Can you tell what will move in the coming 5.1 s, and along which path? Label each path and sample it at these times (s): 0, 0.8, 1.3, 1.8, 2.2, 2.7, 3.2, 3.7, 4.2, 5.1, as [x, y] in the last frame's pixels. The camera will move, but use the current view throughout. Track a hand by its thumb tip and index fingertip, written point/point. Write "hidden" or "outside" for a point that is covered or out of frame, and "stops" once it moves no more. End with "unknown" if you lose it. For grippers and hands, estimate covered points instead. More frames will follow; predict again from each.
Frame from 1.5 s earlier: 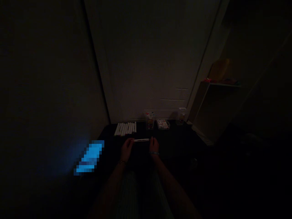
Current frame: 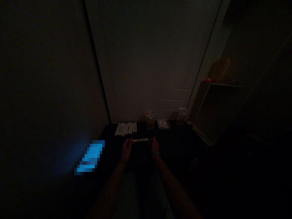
left hand: [133, 140]/[134, 141] [128, 139]/[131, 140] [131, 140]/[133, 140] [131, 140]/[133, 139] [131, 140]/[133, 139] [136, 141]/[136, 140] [137, 142]/[137, 141] [140, 144]/[137, 143] [138, 142]/[137, 143] [135, 142]/[135, 145]

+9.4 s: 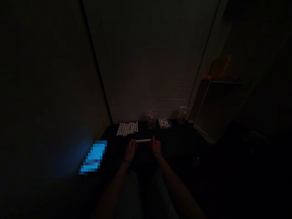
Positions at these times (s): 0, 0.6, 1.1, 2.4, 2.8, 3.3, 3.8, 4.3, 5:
right hand: [154, 137]/[150, 146] [154, 137]/[151, 146] [154, 137]/[151, 146] [154, 137]/[151, 144] [153, 137]/[150, 140] [153, 136]/[149, 140] [153, 137]/[150, 142] stops

